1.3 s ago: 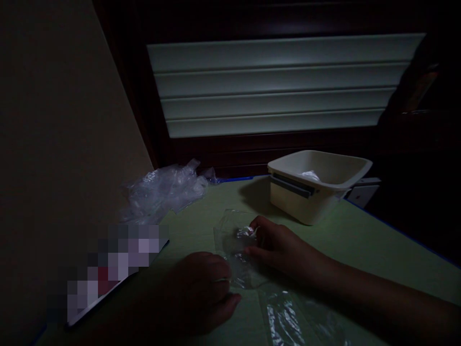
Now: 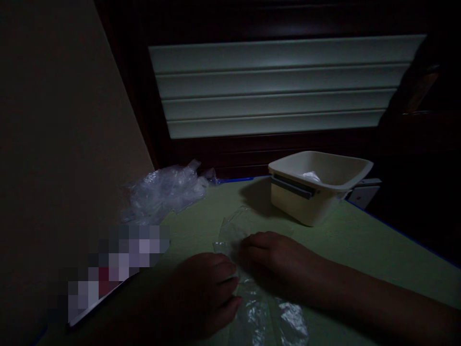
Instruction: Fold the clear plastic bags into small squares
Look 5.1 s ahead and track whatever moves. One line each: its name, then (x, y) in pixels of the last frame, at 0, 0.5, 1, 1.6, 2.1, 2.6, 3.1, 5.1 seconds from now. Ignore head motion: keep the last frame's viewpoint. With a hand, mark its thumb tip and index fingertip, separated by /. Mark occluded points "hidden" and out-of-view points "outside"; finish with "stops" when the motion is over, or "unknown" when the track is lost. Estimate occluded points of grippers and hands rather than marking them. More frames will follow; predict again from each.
clear plastic glove-shaped bag: (246, 276) (248, 275) (249, 273) (246, 268) (244, 267) (245, 263) stops
right hand: (250, 266)/(242, 268) (274, 259)/(250, 251) (257, 253)/(238, 246) (277, 298)/(252, 290) (264, 291)/(260, 296) (258, 273)/(262, 288) (256, 272)/(257, 262) (264, 283)/(251, 284)

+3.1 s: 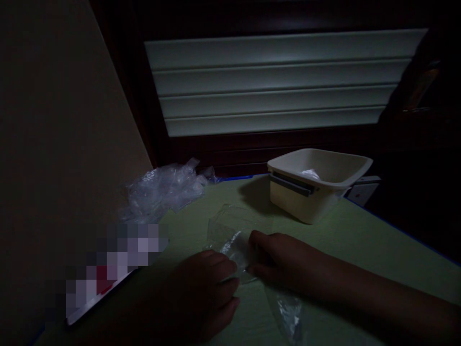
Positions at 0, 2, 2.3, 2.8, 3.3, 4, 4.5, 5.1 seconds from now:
clear plastic glove-shaped bag: (243, 259) (241, 259) (243, 257) (242, 254) (242, 255) (241, 252) (239, 247) (241, 243)
right hand: (255, 270)/(255, 260) (262, 281)/(249, 282) (278, 308)/(255, 304) (264, 289)/(261, 298) (267, 315)/(256, 309) (268, 292)/(260, 298) (251, 287)/(255, 286) (254, 274)/(248, 270)

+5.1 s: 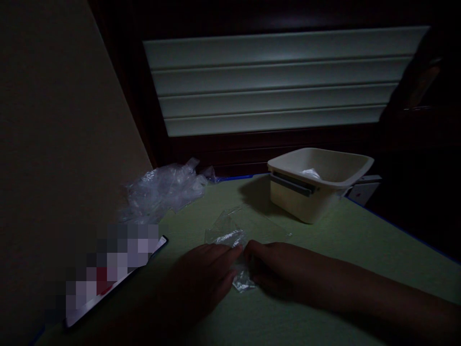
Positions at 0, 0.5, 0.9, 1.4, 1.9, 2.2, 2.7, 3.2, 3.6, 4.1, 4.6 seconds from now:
clear plastic glove-shaped bag: (241, 243) (240, 245) (239, 245) (239, 244) (237, 247) (239, 249) (239, 276) (249, 281) (252, 282) (247, 269) (246, 267)
left hand: (229, 270)/(243, 253) (230, 295)/(233, 301) (229, 298)/(235, 298) (224, 265)/(226, 270) (219, 257)/(225, 252) (222, 256)/(223, 257) (220, 250)/(222, 258) (230, 271)/(223, 276) (230, 272)/(226, 279) (209, 235)/(205, 218) (208, 238)/(210, 236)
right hand: (255, 275)/(248, 271) (255, 274)/(255, 279) (248, 273)/(247, 276) (251, 270)/(246, 273) (262, 256)/(251, 254) (262, 250)/(249, 247) (255, 257)/(236, 257) (255, 236)/(250, 238) (251, 229)/(248, 233) (255, 219)/(255, 224) (252, 228)/(249, 210)

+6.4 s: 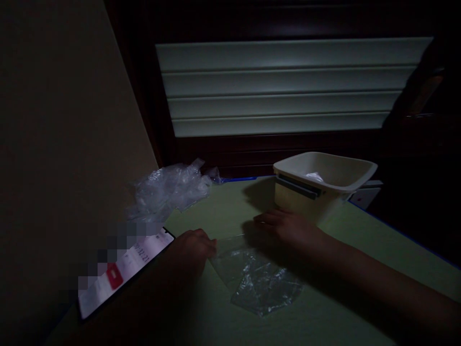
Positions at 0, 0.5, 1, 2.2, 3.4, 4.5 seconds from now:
clear plastic glove-shaped bag: (254, 272) (252, 274) (258, 269) (251, 254) (252, 258) (254, 259)
left hand: (213, 248)/(217, 260) (208, 252)/(215, 262) (207, 252)/(214, 259) (224, 244)/(220, 237) (216, 248)/(218, 249) (212, 255)/(217, 263)

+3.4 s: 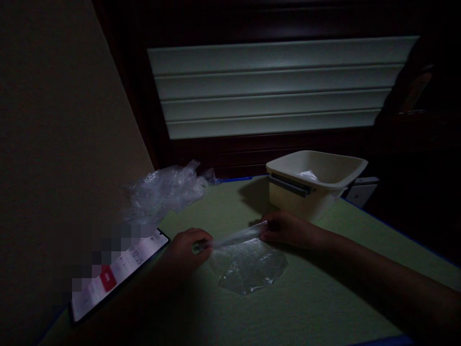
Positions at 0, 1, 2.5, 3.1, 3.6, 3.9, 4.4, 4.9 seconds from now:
clear plastic glove-shaped bag: (245, 257) (247, 258) (253, 259) (245, 260) (242, 262) (242, 264) (242, 262) (258, 259)
left hand: (209, 248)/(212, 249) (205, 255)/(211, 264) (213, 262)/(218, 263) (214, 263)/(218, 262) (210, 262)/(209, 262) (164, 246)/(167, 242) (160, 257)/(166, 251) (228, 251)/(227, 251)

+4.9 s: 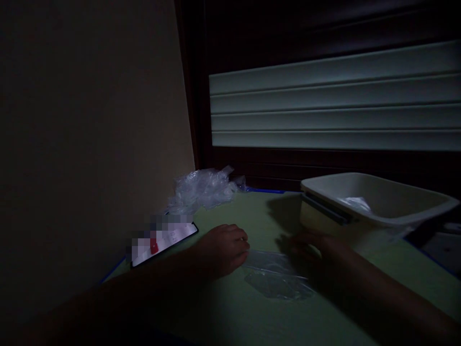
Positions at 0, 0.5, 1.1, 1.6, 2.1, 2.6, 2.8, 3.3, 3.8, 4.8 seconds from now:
clear plastic glove-shaped bag: (276, 272) (272, 272) (269, 264) (265, 260) (267, 261) (270, 265) (271, 264) (268, 265) (276, 261) (275, 258)
left hand: (246, 254)/(246, 253) (250, 258)/(253, 249) (247, 260)/(251, 249) (244, 266)/(250, 247) (240, 259)/(246, 255) (240, 260)/(246, 270) (243, 264)/(245, 272) (244, 267)/(246, 270) (247, 293)/(256, 274) (249, 292)/(262, 274)
right hand: (292, 249)/(288, 253) (294, 259)/(296, 264) (287, 244)/(288, 248) (291, 265)/(283, 247) (293, 267)/(286, 259) (303, 263)/(294, 271) (302, 261)/(290, 266) (289, 279)/(267, 244) (268, 310)/(260, 261) (271, 300)/(265, 255)

